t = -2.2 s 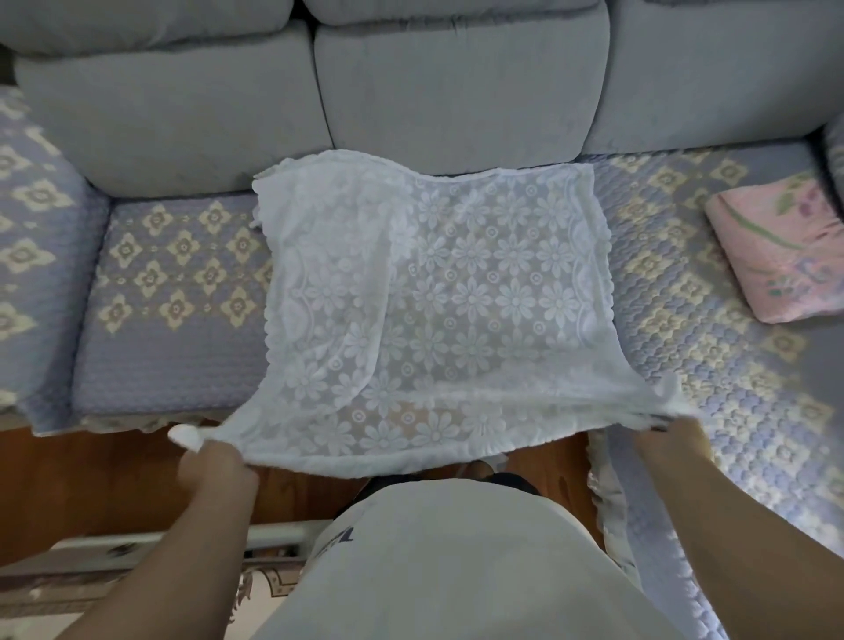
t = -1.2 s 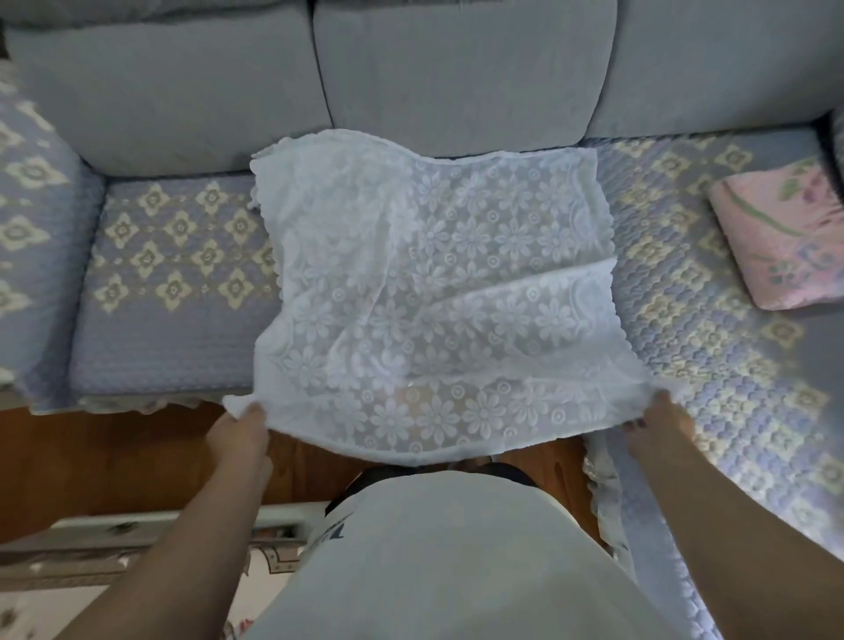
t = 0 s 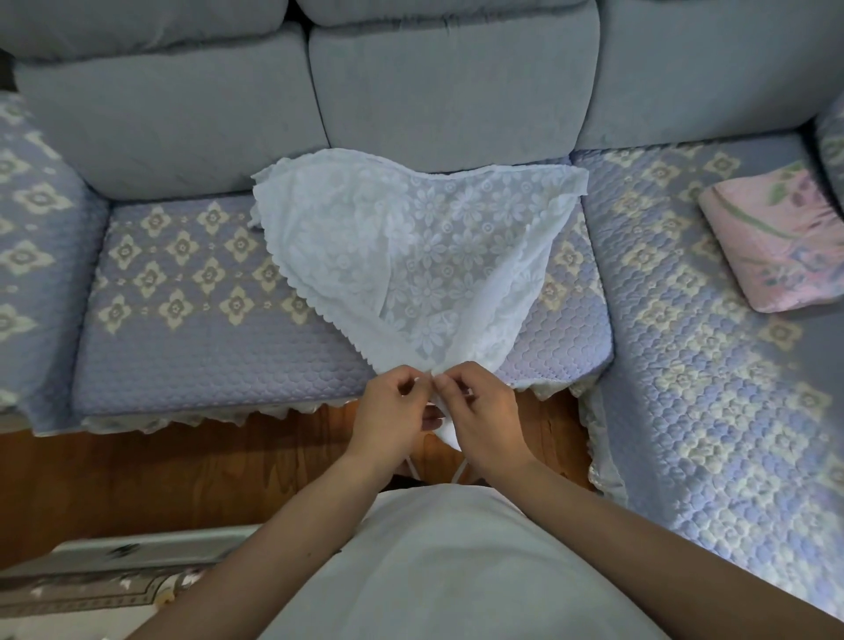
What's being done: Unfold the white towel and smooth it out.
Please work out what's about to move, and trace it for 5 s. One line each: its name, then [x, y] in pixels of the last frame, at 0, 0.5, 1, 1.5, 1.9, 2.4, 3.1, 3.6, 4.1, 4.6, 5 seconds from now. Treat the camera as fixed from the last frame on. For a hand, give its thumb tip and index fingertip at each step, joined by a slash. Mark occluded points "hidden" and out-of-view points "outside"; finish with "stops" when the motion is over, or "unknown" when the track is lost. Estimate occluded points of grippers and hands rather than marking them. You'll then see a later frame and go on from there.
white lace floral towel: [429, 271] [434, 250] [454, 243] [431, 90] outside outside outside outside outside outside outside
left hand: [426, 376]/[440, 390] [460, 314]/[445, 347] [509, 37]/[509, 64] outside unknown
right hand: [439, 376]/[436, 389] [450, 347]/[442, 344] [499, 113]/[489, 71] outside outside outside outside outside unknown

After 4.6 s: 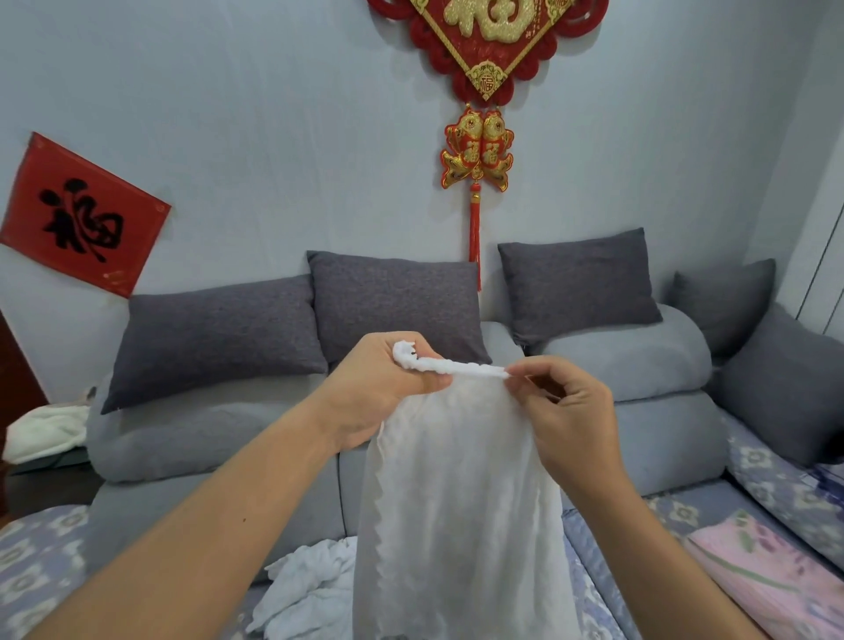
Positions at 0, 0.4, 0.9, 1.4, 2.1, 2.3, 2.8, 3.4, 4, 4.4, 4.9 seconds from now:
white lace floral towel: [462, 521] [468, 538] [472, 543] [479, 559] [464, 542] [470, 552] [449, 545] [456, 547] [464, 547] [476, 557] [469, 561]
left hand: [449, 384]/[438, 380] [480, 395]/[468, 398] [470, 365]/[469, 377] [487, 412]/[457, 395] [434, 351]/[422, 364] [440, 363]/[421, 370] [451, 363]/[428, 364] [452, 354]/[422, 356] [426, 370]/[410, 371] [513, 412]/[504, 404] [493, 391]/[495, 411]
right hand: [511, 376]/[503, 373] [499, 390]/[492, 392] [510, 421]/[512, 410] [507, 429]/[509, 434] [501, 504]/[518, 517] [520, 463]/[522, 504] [478, 440]/[485, 463] [486, 439]/[456, 429] [523, 405]/[518, 403] [529, 397]/[525, 393] [516, 422]/[511, 417]

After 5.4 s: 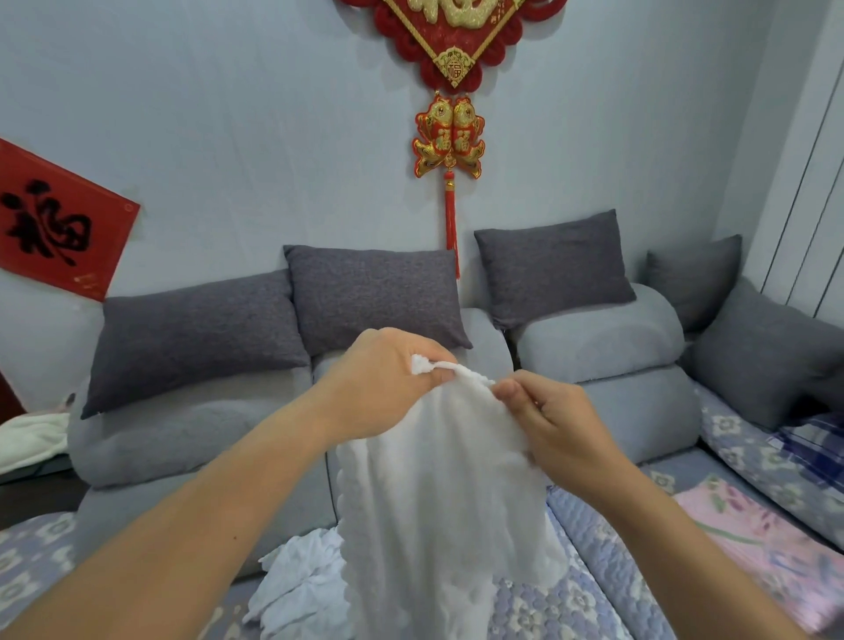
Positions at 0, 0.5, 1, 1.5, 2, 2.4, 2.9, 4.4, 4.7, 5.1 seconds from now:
white lace floral towel: [442, 515] [440, 510] [447, 509] [439, 495] [447, 524] [436, 524] [442, 531] [441, 531] [425, 526] [424, 535]
left hand: [452, 364]/[463, 374] [436, 359]/[441, 376] [463, 358]/[472, 368] [453, 364]/[461, 366] [481, 414]/[472, 405] [432, 388]/[441, 393] [440, 396]/[450, 404] [437, 398]/[416, 417] [415, 389]/[392, 409] [422, 411]/[390, 428]
right hand: [501, 375]/[499, 413] [519, 374]/[518, 367] [455, 406]/[461, 425] [492, 388]/[502, 390] [468, 402]/[473, 391] [496, 424]/[479, 419] [492, 400]/[493, 388] [524, 414]/[506, 421] [566, 427]/[549, 435] [537, 426]/[523, 412]

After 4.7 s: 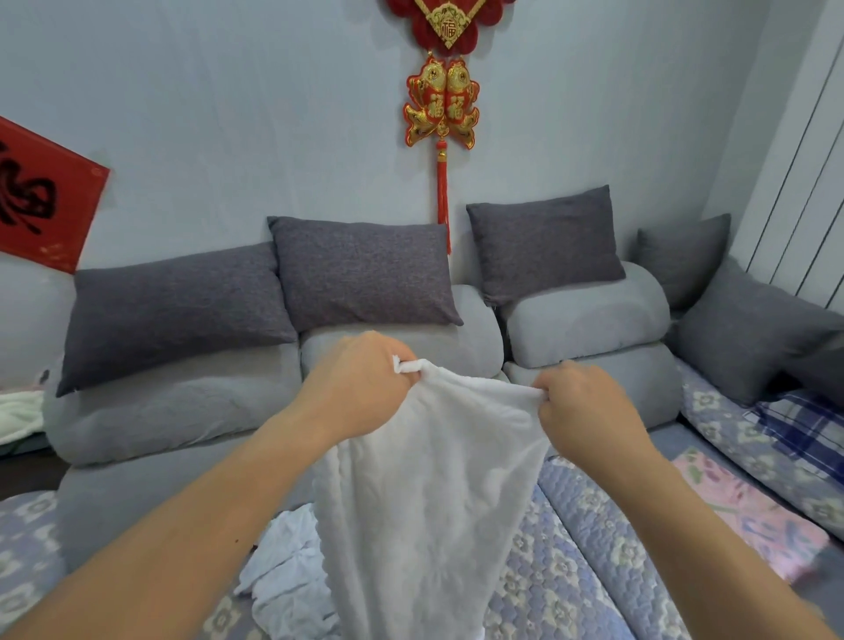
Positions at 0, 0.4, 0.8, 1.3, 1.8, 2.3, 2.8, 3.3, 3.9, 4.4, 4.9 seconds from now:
white lace floral towel: [422, 501] [421, 510] [411, 509] [405, 517] [455, 513] [557, 516] [575, 571] [563, 577] [510, 449] [554, 306] [590, 541]
left hand: [412, 363]/[388, 384] [419, 385]/[385, 403] [406, 385]/[376, 407] [386, 399]/[382, 416] [436, 404]/[438, 411] [531, 426]/[533, 444] [529, 500]/[514, 508] [465, 550]/[463, 578] [365, 300]/[366, 306] [338, 86]/[334, 94] [435, 577]/[432, 570]
right hand: [565, 401]/[547, 410] [536, 401]/[522, 387] [556, 397]/[536, 380] [566, 409]/[514, 415] [564, 402]/[565, 414] [634, 389]/[631, 371] [609, 426]/[616, 443] [613, 428]/[606, 439] [593, 271]/[597, 290] [691, 44]/[683, 86] [706, 510]/[698, 516]

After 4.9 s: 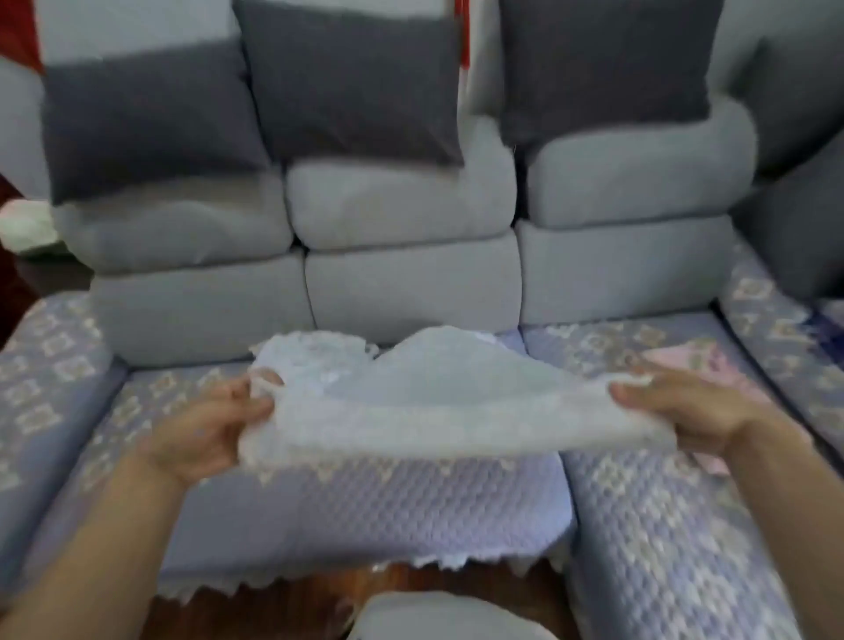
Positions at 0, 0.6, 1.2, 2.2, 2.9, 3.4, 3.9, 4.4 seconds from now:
white lace floral towel: [455, 402] [456, 351] [479, 48] [476, 243] [442, 238] [450, 98] [470, 405] [466, 492]
left hand: [289, 406]/[283, 400] [288, 247]/[291, 242] outside outside [200, 33]/[211, 25] outside [267, 398]/[278, 393] [309, 535]/[326, 536]
right hand: [606, 396]/[592, 399] [582, 236]/[587, 250] outside outside [614, 59]/[640, 59] outside [636, 394]/[641, 411] [598, 515]/[606, 532]

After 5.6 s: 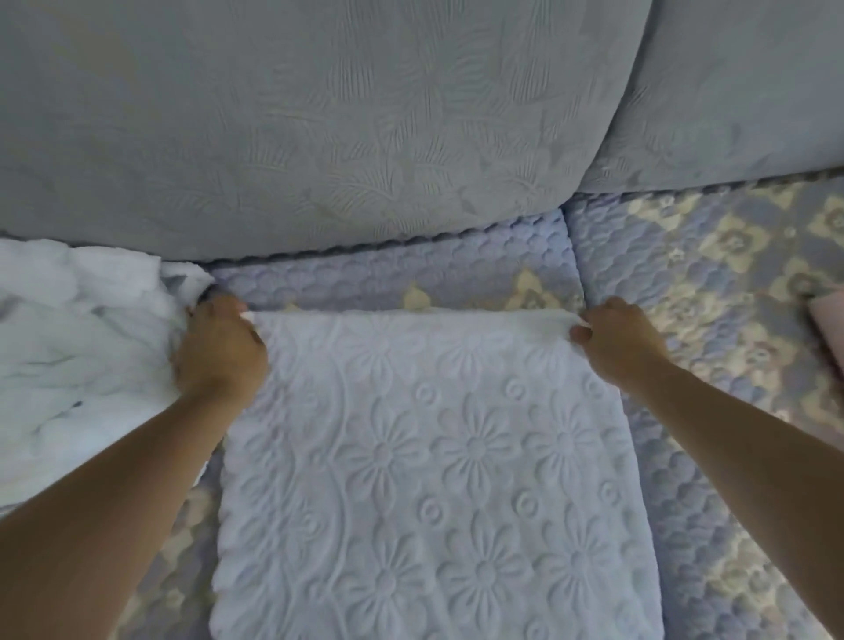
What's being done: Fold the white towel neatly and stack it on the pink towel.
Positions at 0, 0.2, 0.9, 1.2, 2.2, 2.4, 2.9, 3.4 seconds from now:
white lace floral towel: [435, 482] [438, 477] [438, 569] stops
left hand: [237, 327]/[231, 308] [314, 348]/[303, 297] [259, 514]/[270, 489] [338, 463]/[336, 443] [299, 484]/[332, 464] [316, 482]/[360, 461] [322, 495]/[344, 490] [335, 518]/[368, 487]
right hand: [576, 323]/[583, 319] [566, 330]/[569, 300] [646, 483]/[617, 451] [510, 454]/[513, 441] [501, 456]/[475, 441] [520, 457]/[466, 434] [486, 456]/[487, 459] [603, 468]/[586, 442]

